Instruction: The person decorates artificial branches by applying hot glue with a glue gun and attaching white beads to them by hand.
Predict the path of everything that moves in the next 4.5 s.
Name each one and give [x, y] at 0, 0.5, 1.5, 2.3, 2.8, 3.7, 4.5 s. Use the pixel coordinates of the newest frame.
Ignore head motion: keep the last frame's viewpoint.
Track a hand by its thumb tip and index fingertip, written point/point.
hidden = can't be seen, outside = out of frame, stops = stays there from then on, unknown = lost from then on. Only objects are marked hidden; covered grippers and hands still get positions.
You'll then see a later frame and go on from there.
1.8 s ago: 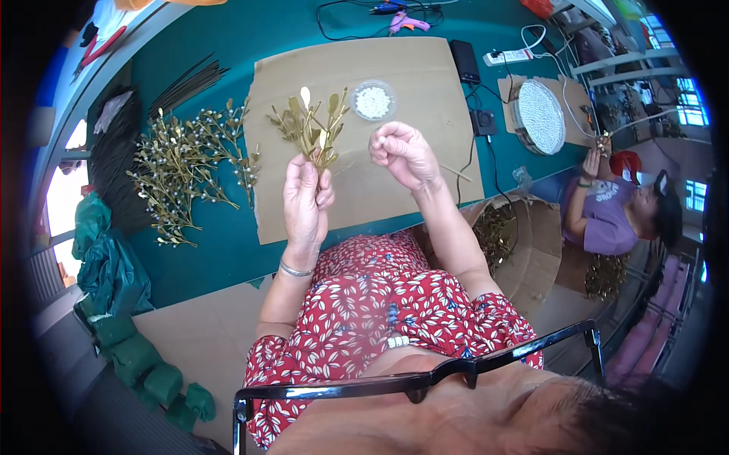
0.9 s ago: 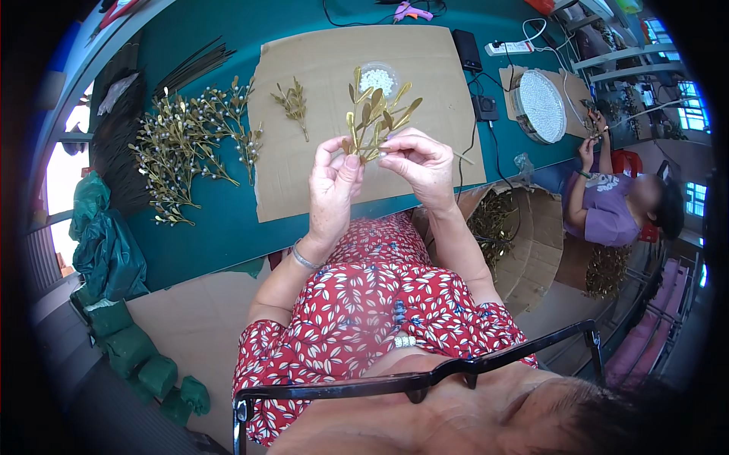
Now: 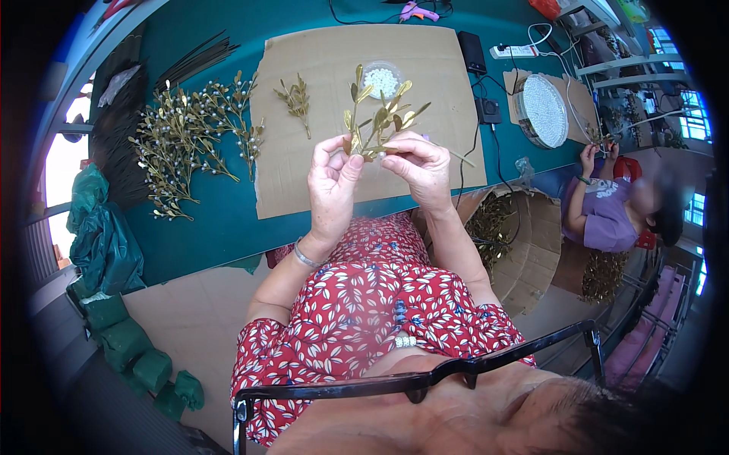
gold leafy branch: [375, 123] [375, 122] [324, 109] [350, 114] [355, 118] [355, 115] [322, 105]
pink glue gun with orange trigger: hidden [429, 137] [411, 144] [434, 147] [431, 145] [434, 147] [430, 136]
white bead: hidden [379, 156] [327, 131] [346, 143] [351, 146] [352, 142] [325, 133]
left hand: [359, 156]/[349, 136] [359, 154]/[351, 136] [313, 136]/[332, 126] [330, 140]/[344, 134] [334, 142]/[349, 134] [334, 139]/[347, 134] [309, 134]/[321, 129]
right hand: [383, 162]/[384, 150] [382, 161]/[382, 149] [414, 158]/[426, 149] [423, 171]/[417, 164] [421, 167]/[415, 166] [424, 169]/[418, 165] [398, 89]/[402, 89]

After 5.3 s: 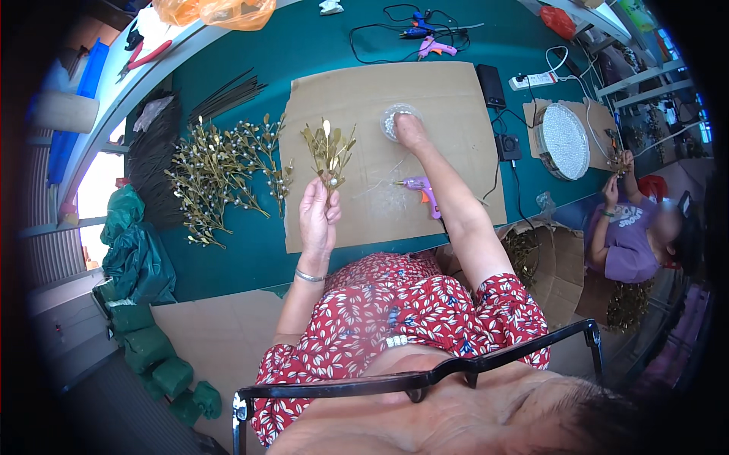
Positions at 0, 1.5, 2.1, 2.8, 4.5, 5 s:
gold leafy branch: [330, 155] [367, 174] [370, 175] [373, 177] [384, 181] [383, 180]
white bead: [333, 181] [367, 203] [370, 203] [374, 204] hidden hidden
left hand: [319, 184]/[331, 175] [349, 199]/[359, 192] unknown
right hand: [398, 126]/[397, 121] [412, 200]/[412, 182] [414, 199]/[412, 186] [417, 194]/[413, 185] [398, 197]/[397, 184] [397, 197]/[396, 183]

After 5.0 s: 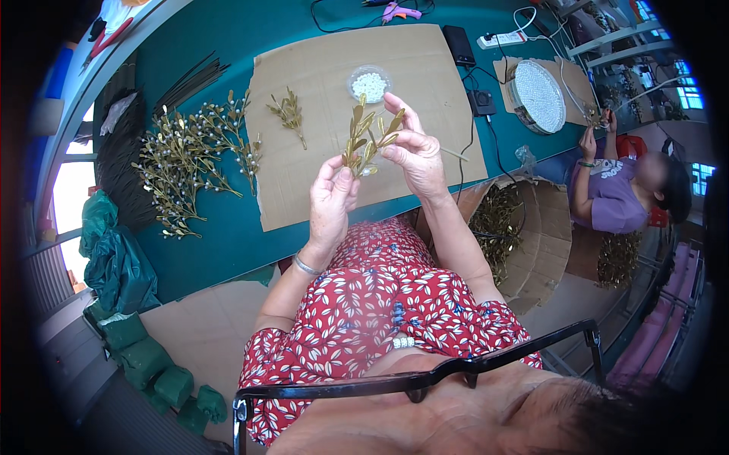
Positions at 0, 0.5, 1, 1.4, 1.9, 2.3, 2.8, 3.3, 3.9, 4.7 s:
gold leafy branch: [366, 139] [365, 138] [364, 138] [363, 138] [362, 138] [340, 137] [327, 134] [326, 125] [333, 128] [335, 130]
pink glue gun with orange trigger: [392, 148] [392, 148] [392, 148] [392, 148] [392, 148] [392, 148] [399, 145] [439, 131] [412, 143] [409, 141]
white bead: hidden hidden [365, 170] [364, 169] [363, 167] [338, 166] [327, 164] hidden hidden hidden
left hand: [346, 167]/[353, 157] [345, 166]/[354, 158] [344, 167]/[353, 158] [344, 165]/[354, 157] [343, 164]/[353, 157] [325, 162]/[341, 150] [318, 164]/[331, 154] [314, 158]/[312, 144] [319, 160]/[314, 144] [322, 162]/[315, 146]
right hand: [383, 155]/[381, 139] [380, 154]/[380, 142] [379, 153]/[379, 143] [377, 152]/[378, 144] [376, 153]/[375, 141] [416, 135]/[419, 115] [409, 159]/[415, 150] [439, 159]/[428, 148] [431, 170]/[421, 160] [430, 168]/[421, 160]

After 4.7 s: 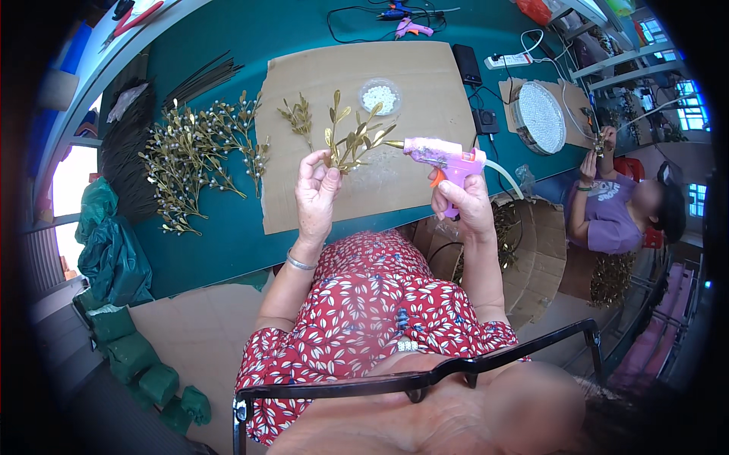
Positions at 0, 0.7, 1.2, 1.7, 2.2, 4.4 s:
gold leafy branch: [351, 139] [351, 139] [354, 143] [308, 128] [299, 145] [385, 165]
pink glue gun with orange trigger: [447, 160] [445, 161] [445, 157] [402, 155] [411, 177] [411, 177]
left hand: [336, 170]/[329, 153] [334, 169]/[328, 153] [336, 172]/[330, 157] [299, 158]/[299, 149] [288, 177]/[288, 167] [369, 194]/[361, 173]
right hand: [441, 183]/[433, 175] [441, 185]/[431, 176] [439, 178]/[430, 170] [404, 163]/[403, 164] [379, 109]/[381, 104] [431, 182]/[430, 171]

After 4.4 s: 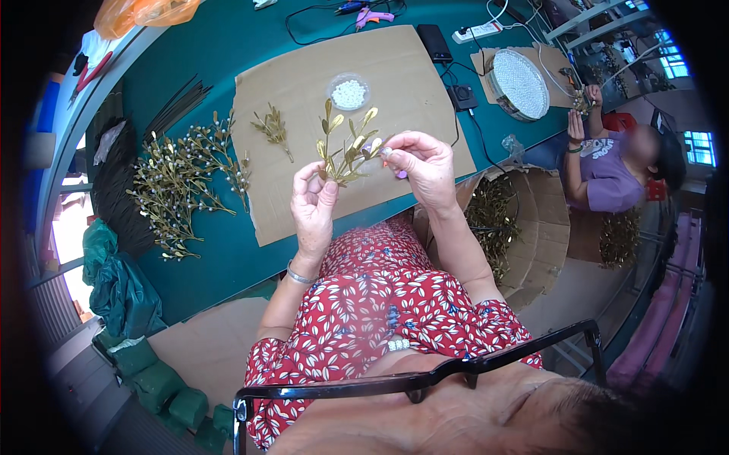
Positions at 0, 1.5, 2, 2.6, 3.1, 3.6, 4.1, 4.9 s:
gold leafy branch: [344, 149] [341, 151] [342, 150] [343, 151] [343, 149] [343, 149] [340, 149] [312, 140]
white bead: [386, 151] hidden hidden hidden hidden [373, 156] [369, 156] hidden
left hand: [333, 181]/[322, 163] [328, 183]/[315, 164] [330, 181]/[317, 163] [332, 180]/[318, 162] [331, 179]/[317, 161] [330, 182]/[321, 164] [327, 181]/[320, 164] [302, 163]/[310, 161]
right hand: [390, 155]/[387, 144] [384, 158]/[384, 153] [386, 152]/[382, 149] [386, 152]/[384, 151] [384, 154]/[381, 150] [375, 163]/[380, 152] [372, 165]/[376, 155] [421, 167]/[424, 167]

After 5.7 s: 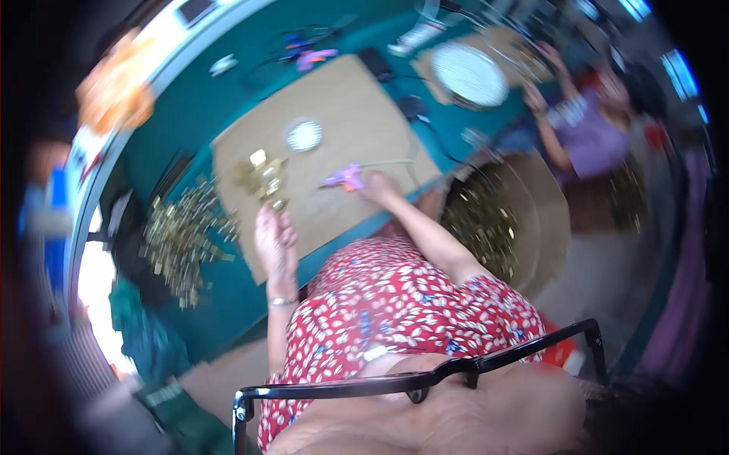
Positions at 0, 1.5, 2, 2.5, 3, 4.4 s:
pink glue gun with orange trigger: [346, 177] [336, 141] [301, 193] [300, 192] [303, 189] [287, 209]
left hand: [268, 214]/[270, 203] [265, 205]/[279, 187] [261, 203]/[273, 185] stops
right hand: [359, 194]/[367, 185] [373, 161]/[356, 147] [351, 208]/[342, 193] [347, 205]/[342, 201] [350, 204]/[345, 202] [344, 204]/[338, 199]

